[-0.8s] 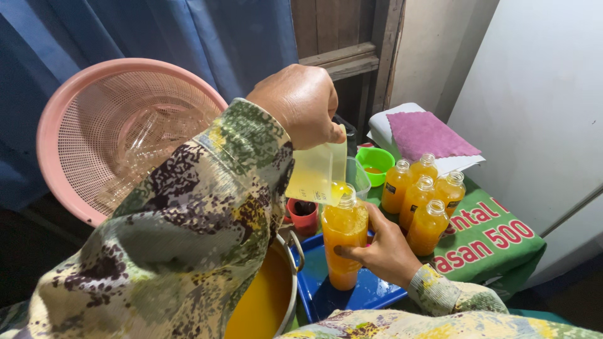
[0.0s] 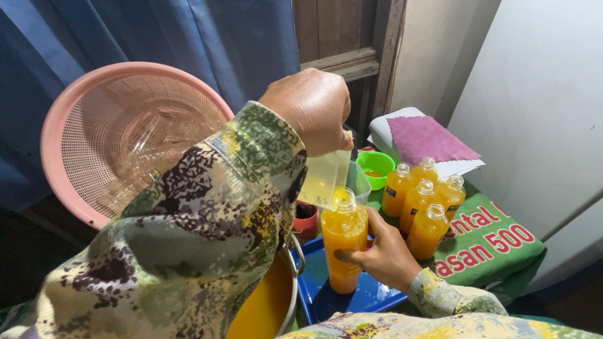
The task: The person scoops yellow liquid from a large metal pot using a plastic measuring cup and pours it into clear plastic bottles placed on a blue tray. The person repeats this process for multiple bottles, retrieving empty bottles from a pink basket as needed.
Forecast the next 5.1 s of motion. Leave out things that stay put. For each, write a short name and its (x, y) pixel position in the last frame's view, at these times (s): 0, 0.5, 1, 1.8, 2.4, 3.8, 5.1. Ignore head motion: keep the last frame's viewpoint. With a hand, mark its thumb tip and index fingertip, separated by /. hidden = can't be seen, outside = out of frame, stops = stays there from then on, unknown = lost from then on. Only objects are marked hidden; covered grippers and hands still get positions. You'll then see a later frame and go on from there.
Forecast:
translucent plastic measuring cup: (325, 179) (328, 180) (326, 182) (299, 206) (304, 220) (379, 195) (379, 194)
plastic bottle of yellow juice: (345, 239) (344, 240) (343, 240) (345, 230) (342, 221) (476, 163) (457, 218)
left hand: (349, 146)/(329, 134) (350, 147)/(333, 136) (351, 150)/(328, 140) (270, 191)/(273, 208) (277, 211)/(283, 226) (360, 201)/(370, 208) (360, 203)/(369, 207)
right hand: (337, 253)/(345, 209) (336, 253)/(344, 210) (337, 254)/(345, 210) (344, 244)/(359, 202) (349, 233)/(364, 196) (455, 175)/(476, 148) (444, 233)/(464, 211)

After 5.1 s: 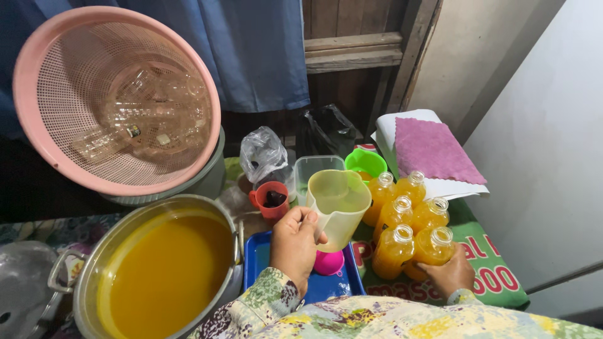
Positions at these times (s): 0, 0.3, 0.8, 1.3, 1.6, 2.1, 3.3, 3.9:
translucent plastic measuring cup: (337, 208) (340, 205) (316, 191) (195, 190) (138, 194) (116, 178) (132, 146) (146, 149)
left hand: (314, 213)/(324, 219) (316, 212)/(326, 218) (285, 193)/(293, 203) (164, 194)/(172, 208) (109, 198)/(119, 211) (91, 180)/(100, 189) (116, 147)/(120, 156) (128, 149)/(133, 159)
right hand: (418, 263)/(447, 245) (413, 264)/(445, 241) (425, 197)/(435, 177) (274, 192)/(277, 186) (220, 207)/(222, 199) (191, 167)/(200, 153) (200, 139)/(216, 108) (185, 127)/(207, 134)

